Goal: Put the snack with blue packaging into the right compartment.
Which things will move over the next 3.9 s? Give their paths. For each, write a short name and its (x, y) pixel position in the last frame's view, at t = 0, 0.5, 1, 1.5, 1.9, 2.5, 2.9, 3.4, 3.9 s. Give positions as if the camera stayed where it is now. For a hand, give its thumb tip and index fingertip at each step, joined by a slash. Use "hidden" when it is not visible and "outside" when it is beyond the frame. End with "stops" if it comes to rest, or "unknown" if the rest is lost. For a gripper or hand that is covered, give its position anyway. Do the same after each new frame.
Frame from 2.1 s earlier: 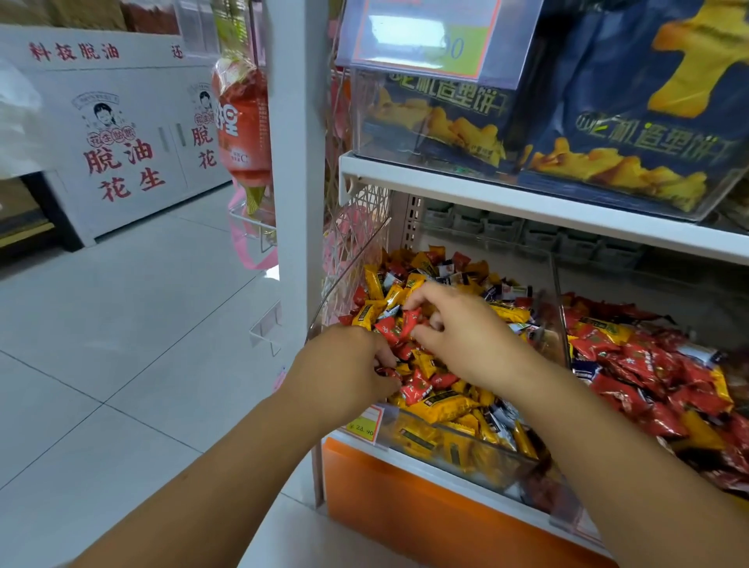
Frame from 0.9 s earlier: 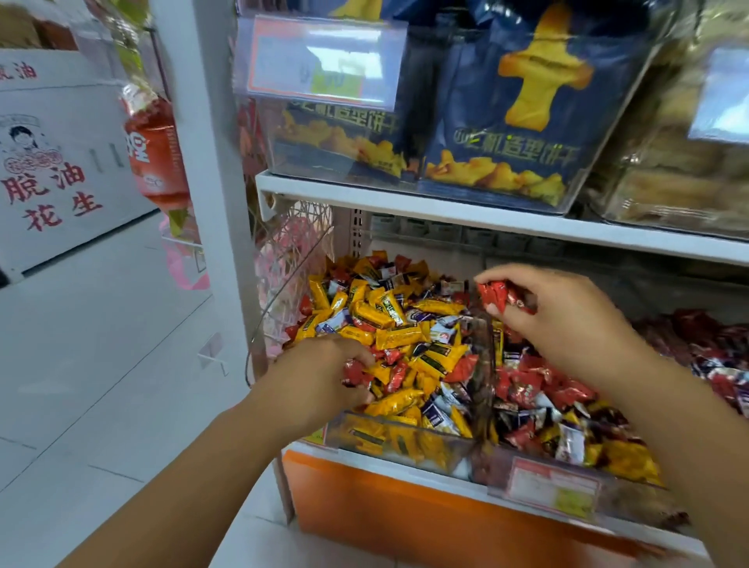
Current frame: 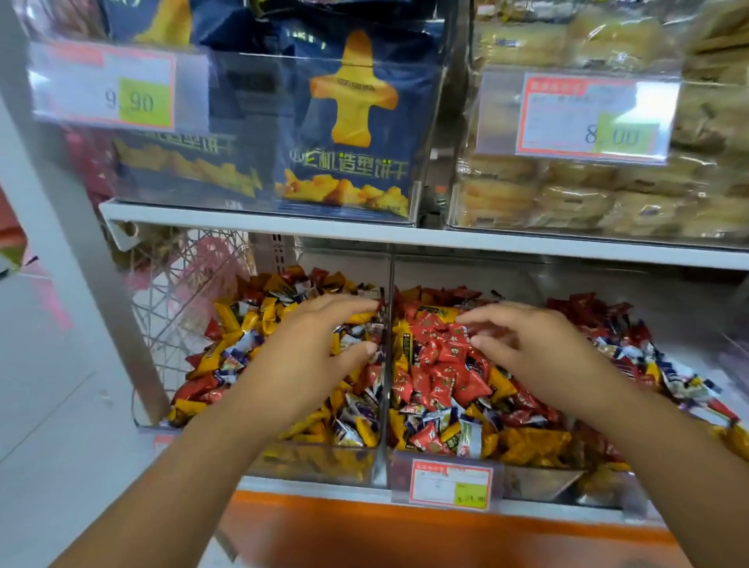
red snack packets: hidden (295, 372) (283, 376) (290, 378) (295, 382) (477, 315) hidden hidden hidden
red snack packet: hidden (218, 394) (218, 394) (218, 394) (211, 385) (412, 339) hidden hidden hidden
left hand: (375, 342)/(384, 296) (181, 428)/(206, 394) (201, 384)/(216, 360) (243, 392)/(215, 356) (226, 382)/(230, 369) (423, 343)/(427, 321) (431, 355)/(434, 305) (182, 437)/(207, 405) (219, 434)/(211, 422)
right hand: (472, 336)/(450, 315) (289, 377)/(268, 355) (282, 386)/(273, 374) (286, 408)/(259, 360) (289, 406)/(274, 377) (458, 328)/(449, 309) (492, 326)/(476, 300) (311, 407)/(293, 399) (326, 439)/(310, 413)

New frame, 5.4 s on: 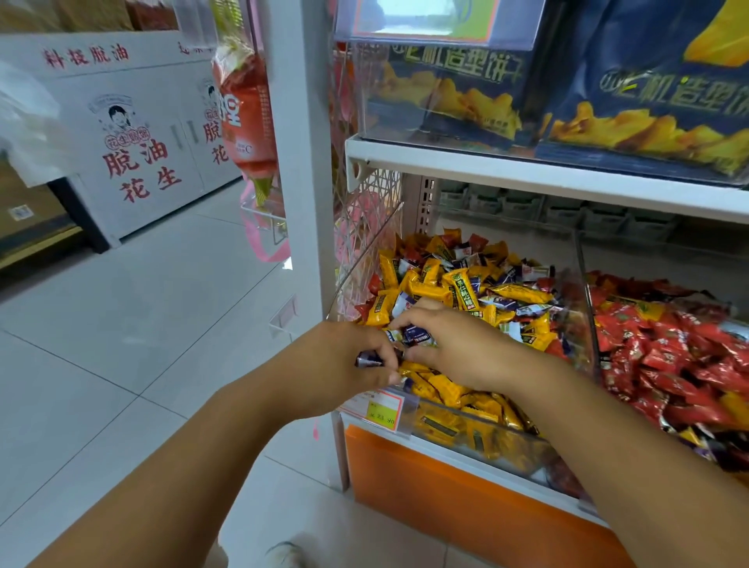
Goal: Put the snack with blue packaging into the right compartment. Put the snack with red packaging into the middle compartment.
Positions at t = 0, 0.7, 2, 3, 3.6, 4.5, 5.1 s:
blue and white snack packets: (370, 358) (372, 352) (409, 319) outside hidden hidden hidden
blue and white snack packets: (412, 336) (429, 333) (507, 334) outside hidden hidden hidden
red snack packet: hidden hidden hidden hidden hidden (439, 311) (412, 331)
left hand: (402, 373)/(399, 376) (387, 359)/(401, 352) (408, 327)/(421, 317) outside (729, 342)/(744, 301) (442, 371)/(416, 295) (382, 352)/(386, 294)
right hand: (401, 351)/(385, 323) (427, 339)/(415, 314) (496, 350)/(477, 316) outside outside (504, 349)/(477, 304) (410, 340)/(394, 300)

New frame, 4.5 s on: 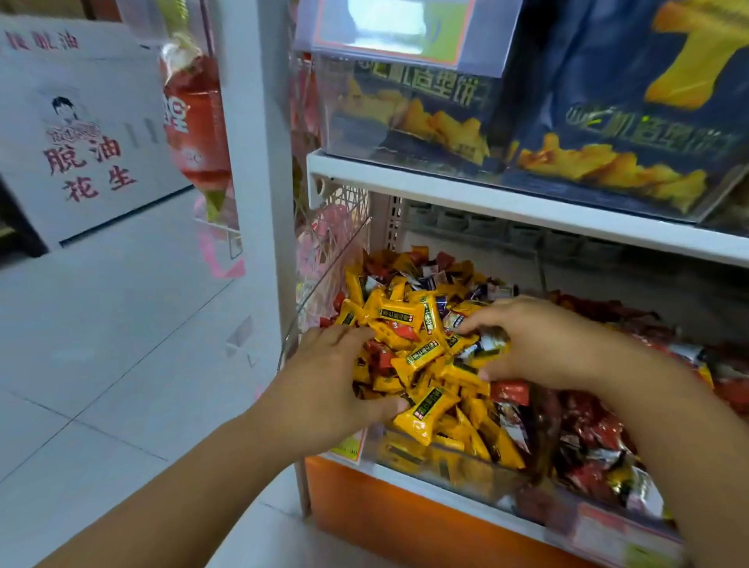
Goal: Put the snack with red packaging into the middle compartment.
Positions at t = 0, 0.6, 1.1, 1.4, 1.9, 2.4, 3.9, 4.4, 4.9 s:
red snack packet: (406, 333) (378, 352) (429, 329) (549, 316) hidden hidden hidden hidden hidden
red snack packet: hidden hidden hidden (376, 353) (511, 335) hidden hidden hidden hidden
blue and white snack packets: hidden hidden hidden hidden hidden hidden (458, 331) (442, 323) (411, 312)
blue and white snack packets: hidden hidden hidden hidden hidden hidden (506, 319) (490, 314) (514, 318)
left hand: (408, 397)/(383, 316) (346, 377)/(351, 315) (373, 369)/(382, 314) (381, 354)/(393, 342) (528, 341)/(536, 340) (541, 349)/(554, 318) (453, 362)/(447, 320) (461, 336)/(445, 287) (422, 322)/(430, 299)
right hand: (471, 373)/(444, 324) (375, 362)/(360, 319) (408, 336)/(395, 324) (531, 323)/(516, 304) (653, 364)/(624, 327) (671, 375)/(641, 347) (513, 315)/(488, 300) (491, 319)/(474, 298) (505, 322)/(485, 310)

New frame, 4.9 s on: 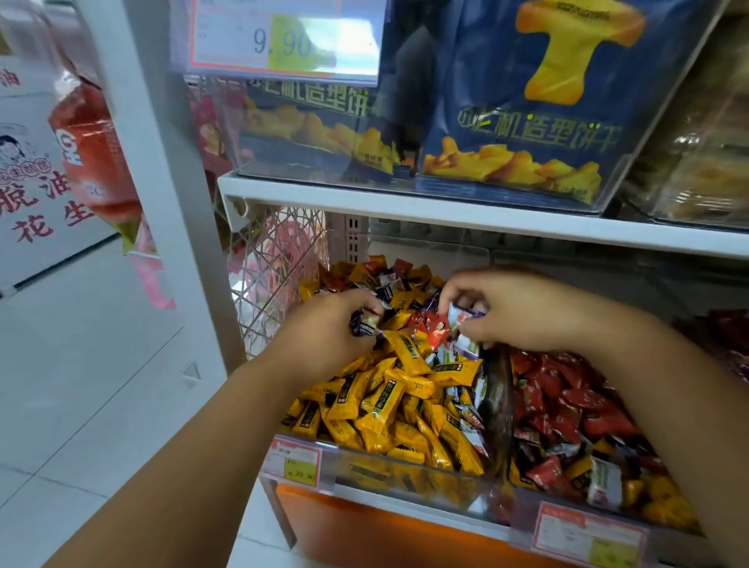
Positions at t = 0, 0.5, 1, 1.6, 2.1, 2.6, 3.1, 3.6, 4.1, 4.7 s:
blue and white snack packets: (365, 323) (329, 309) (377, 298) (357, 303) (332, 315) (348, 305) (346, 303) (622, 357) outside hidden
blue and white snack packets: (463, 320) (435, 325) (478, 298) (429, 283) (392, 287) (396, 311) (391, 311) (741, 345) outside hidden
left hand: (377, 333)/(383, 308) (347, 305)/(350, 303) (387, 310)/(378, 276) (364, 309)/(357, 306) (344, 319)/(337, 313) (358, 305)/(346, 280) (363, 311)/(353, 285) (662, 381)/(636, 329) outside (420, 367)/(415, 326)
right hand: (456, 324)/(435, 314) (426, 335)/(399, 306) (469, 303)/(441, 285) (406, 286)/(412, 266) (380, 289)/(386, 280) (387, 312)/(371, 300) (377, 319)/(385, 319) (718, 352)/(739, 364) outside (579, 351)/(548, 336)

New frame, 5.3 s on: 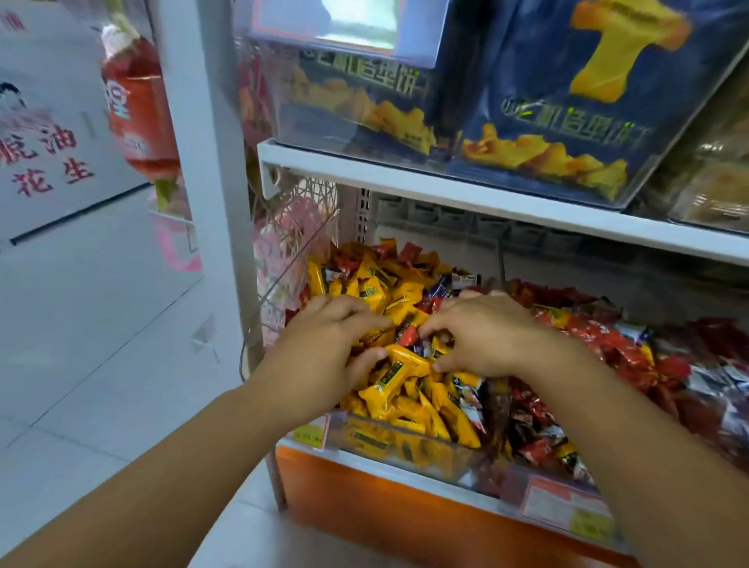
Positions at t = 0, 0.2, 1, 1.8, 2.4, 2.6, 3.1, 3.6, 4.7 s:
dark blue snack packets: (440, 288) (440, 288) (459, 279) (448, 317) (443, 325) (441, 327) (437, 333) (474, 294) (591, 341)
blue and white snack packets: hidden hidden hidden hidden hidden hidden (344, 286) (345, 284) (471, 327)
left hand: (388, 350)/(389, 319) (416, 351)/(414, 318) (399, 329)/(400, 300) (397, 328)/(389, 320) (364, 312)/(355, 276) (340, 290)/(332, 246) (345, 290)/(347, 260) (344, 287)/(353, 269) (471, 339)/(458, 337)
right hand: (423, 362)/(411, 331) (425, 349)/(427, 340) (438, 292)/(443, 281) (414, 341)/(401, 317) (434, 340)/(423, 317) (434, 340)/(450, 335) (426, 337)/(416, 318) (443, 315)/(441, 306) (547, 347)/(544, 343)

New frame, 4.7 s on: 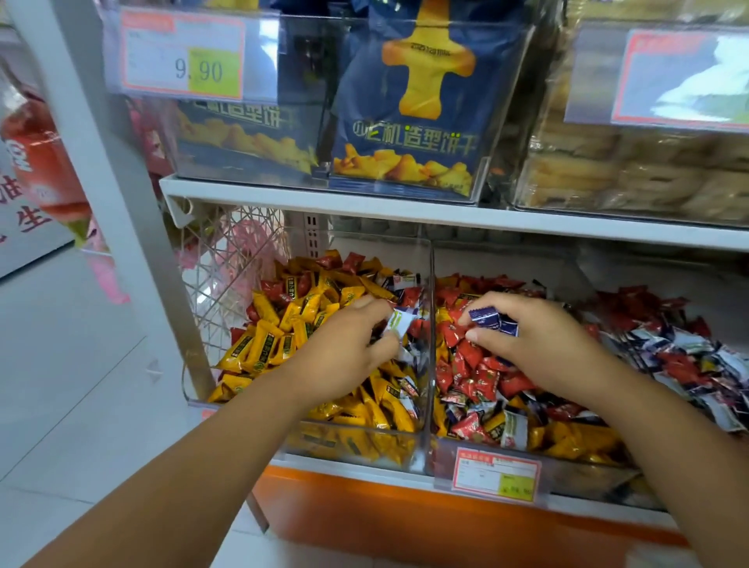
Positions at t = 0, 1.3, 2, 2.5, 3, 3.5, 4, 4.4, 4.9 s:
dark blue snack packets: (493, 320) (471, 326) (488, 329) (487, 331) (478, 327) (533, 331) outside (693, 370) hidden
blue and white snack packets: (399, 322) (395, 374) (401, 351) (404, 375) (398, 380) (392, 324) (698, 306) (680, 353) hidden
left hand: (400, 333)/(389, 333) (408, 394)/(411, 372) (403, 359)/(417, 340) (419, 393)/(417, 362) (408, 389)/(422, 367) (413, 326)/(419, 323) (725, 307)/(709, 294) (674, 321)/(684, 274) (322, 371)/(326, 322)
right hand: (463, 330)/(458, 327) (446, 336)/(437, 332) (462, 338)/(454, 335) (460, 339)/(453, 336) (452, 335)/(444, 332) (501, 341)/(497, 324) (744, 339)/(741, 333) (722, 345)/(707, 302) (432, 326)/(401, 302)

